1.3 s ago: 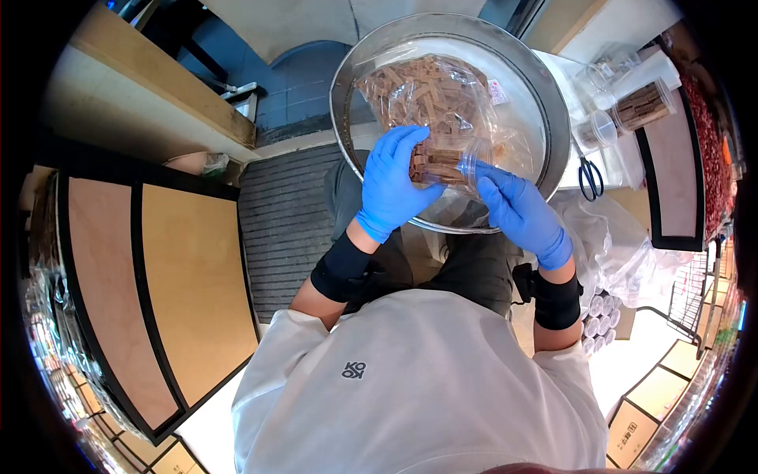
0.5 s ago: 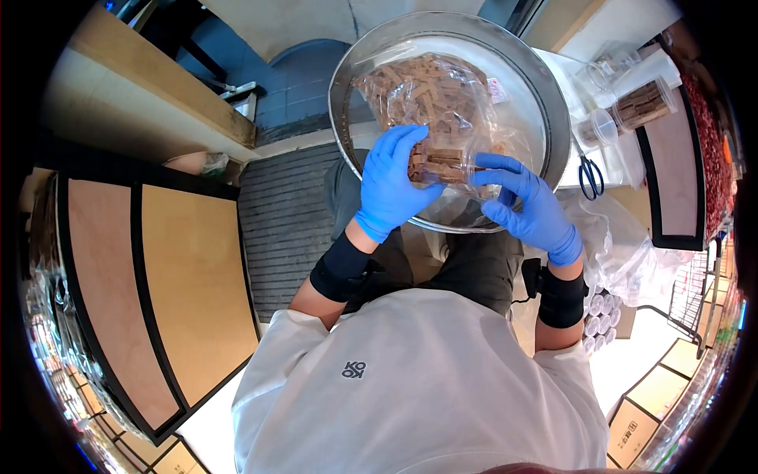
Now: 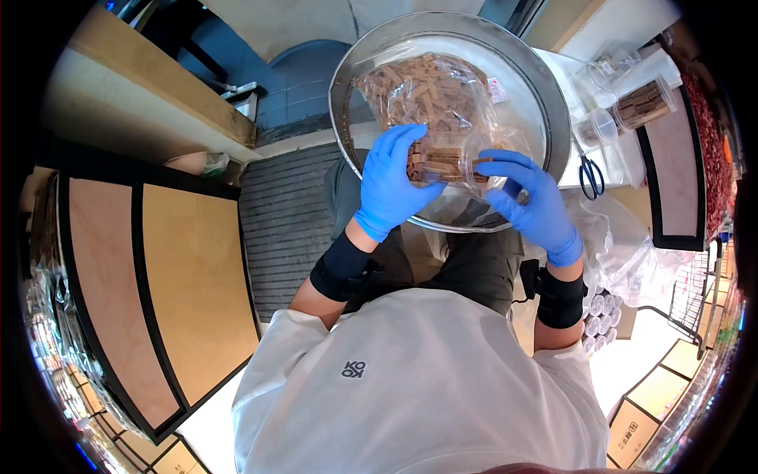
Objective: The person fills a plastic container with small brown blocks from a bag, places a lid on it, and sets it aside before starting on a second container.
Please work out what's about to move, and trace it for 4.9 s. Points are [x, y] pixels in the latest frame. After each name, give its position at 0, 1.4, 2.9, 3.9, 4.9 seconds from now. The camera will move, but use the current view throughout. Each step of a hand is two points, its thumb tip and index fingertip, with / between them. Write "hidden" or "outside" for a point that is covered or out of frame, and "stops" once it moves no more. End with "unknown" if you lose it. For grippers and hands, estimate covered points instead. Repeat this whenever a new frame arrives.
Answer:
clear plastic jar: [443, 162] [442, 159] [434, 148] stops
first bunch of brown sticks: hidden hidden hidden [463, 177] [510, 164]
left hand: [437, 178]/[423, 125] [436, 174]/[416, 123] [439, 171]/[406, 121] stops
right hand: [484, 196]/[479, 169] [484, 175]/[478, 162] [449, 224]/[449, 224] [465, 180]/[459, 166] [505, 170]/[500, 149]

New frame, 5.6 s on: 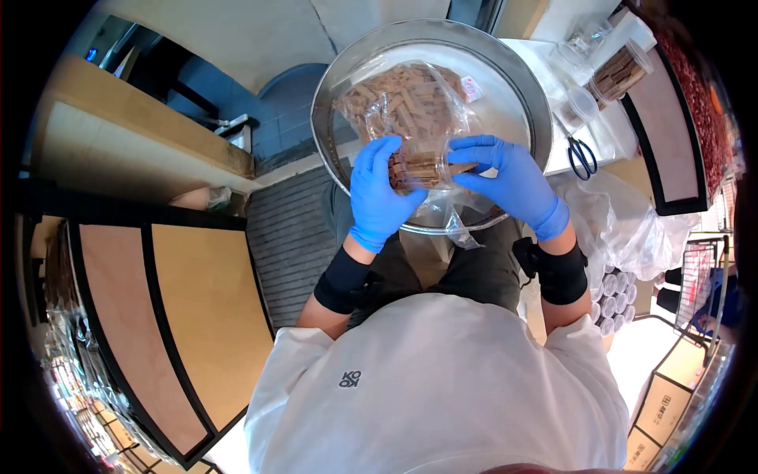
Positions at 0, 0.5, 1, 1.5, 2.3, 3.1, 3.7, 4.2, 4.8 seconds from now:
first bunch of brown sticks: [462, 168] [463, 162] [459, 172] [461, 177] [478, 165] [461, 180] [468, 176] stops
left hand: [419, 183]/[398, 136] [420, 182]/[399, 137] [420, 182]/[400, 138] [418, 183]/[403, 140] [423, 186]/[401, 139] [424, 191]/[406, 143] [425, 191]/[405, 141] [424, 191]/[408, 144] [424, 188]/[413, 142]
right hand: [460, 176]/[451, 153] [464, 170]/[458, 148] [452, 178]/[442, 157] [460, 183]/[448, 162] [483, 163]/[479, 146] [453, 187]/[449, 174] [460, 176]/[449, 164] [484, 157]/[445, 180] [466, 172]/[425, 188]

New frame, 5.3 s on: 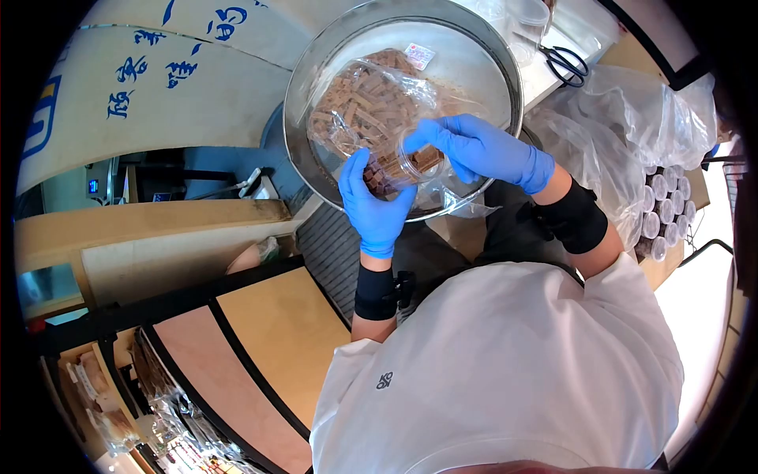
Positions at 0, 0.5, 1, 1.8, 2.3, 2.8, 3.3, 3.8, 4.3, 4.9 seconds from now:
clear plastic jar: [400, 166] [394, 171] [396, 168] [396, 172] [378, 160] [383, 157] [385, 159] [394, 157] [396, 165] [398, 163]
second bunch of brown sticks: hidden hidden hidden hidden hidden hidden hidden [444, 132] [431, 148] [430, 146]
right hand: [423, 124]/[412, 149] [423, 191]/[409, 177] [427, 149]/[403, 149] [427, 149]/[420, 158] [438, 175]/[438, 169] [429, 159]/[429, 157] [445, 156]/[445, 147] [445, 116]/[436, 116] [430, 151]/[426, 135] [416, 147]/[410, 137]

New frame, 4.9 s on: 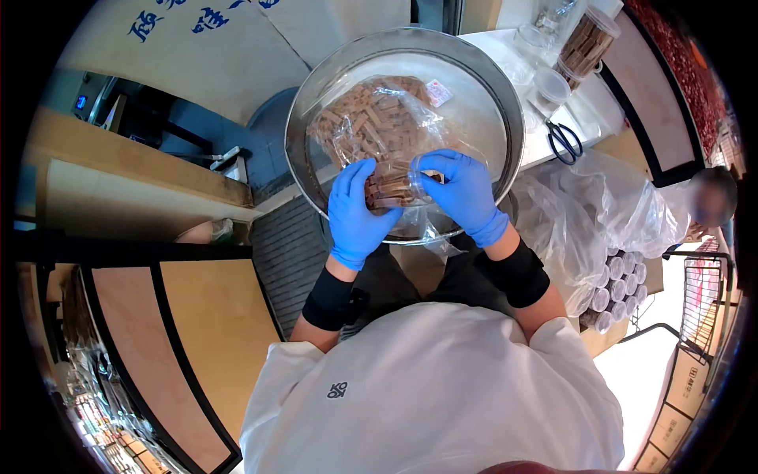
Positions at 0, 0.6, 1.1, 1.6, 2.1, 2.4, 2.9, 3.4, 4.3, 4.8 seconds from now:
second bunch of brown sticks: [431, 178] [416, 180] [419, 181] [422, 182] [425, 183] [423, 184] hidden hidden hidden hidden
left hand: [396, 202]/[373, 159] [394, 201]/[372, 158] [397, 203]/[374, 159] [396, 205]/[374, 160] [394, 202]/[369, 158] [394, 202]/[369, 158] [396, 203]/[371, 159] [394, 204]/[372, 160] [401, 205]/[371, 163] [391, 197]/[353, 159]
right hand: [417, 175]/[416, 165] [425, 168]/[430, 162] [423, 178]/[410, 164] [432, 180]/[412, 169] [442, 171]/[435, 158] [435, 189]/[427, 170] [432, 185]/[426, 172] [417, 189]/[414, 171] [415, 194]/[399, 183] [442, 173]/[436, 166]

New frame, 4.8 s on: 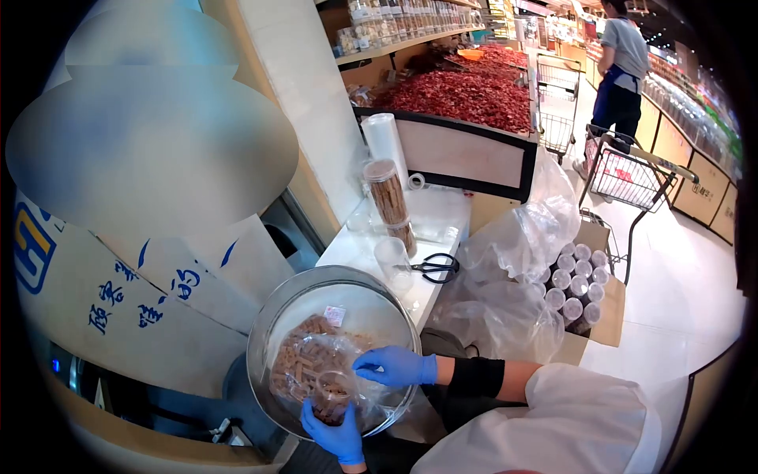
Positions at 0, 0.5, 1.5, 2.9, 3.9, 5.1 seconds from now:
right hand: [362, 373]/[357, 370] [340, 387]/[324, 375] [338, 402]/[316, 391] [341, 389]/[332, 384] [337, 386]/[331, 384] [354, 377]/[350, 367]

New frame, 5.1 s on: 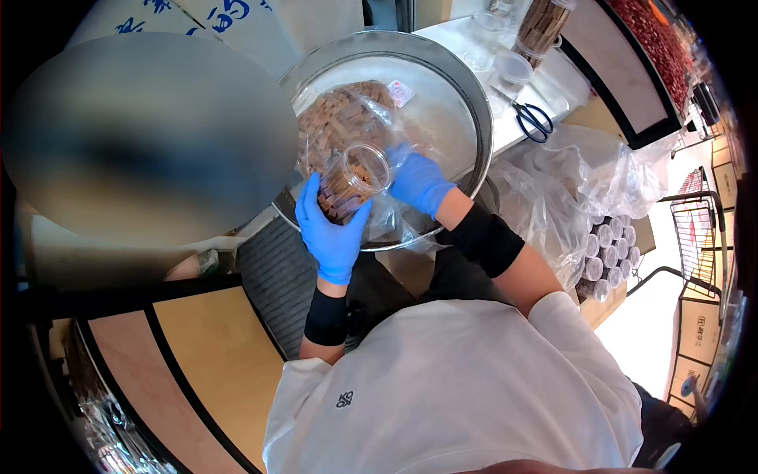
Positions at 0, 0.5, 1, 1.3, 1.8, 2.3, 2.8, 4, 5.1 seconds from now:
clear plastic jar: [353, 182] [359, 183] [358, 182] [353, 185] [363, 187] [365, 195] stops
third bunch of brown sticks: hidden hidden hidden [417, 165] [408, 168] [396, 173] [394, 173] [396, 179] [390, 178]
left hand: [367, 200]/[316, 172] [365, 201]/[320, 172] [365, 202]/[318, 171] [367, 207]/[315, 177] [372, 208]/[326, 173] [377, 210]/[335, 172] stops
right hand: [386, 172]/[387, 158] [385, 167]/[384, 161] [392, 165]/[389, 158] [407, 171]/[399, 149] [412, 182]/[399, 150] [390, 186]/[384, 161] stops

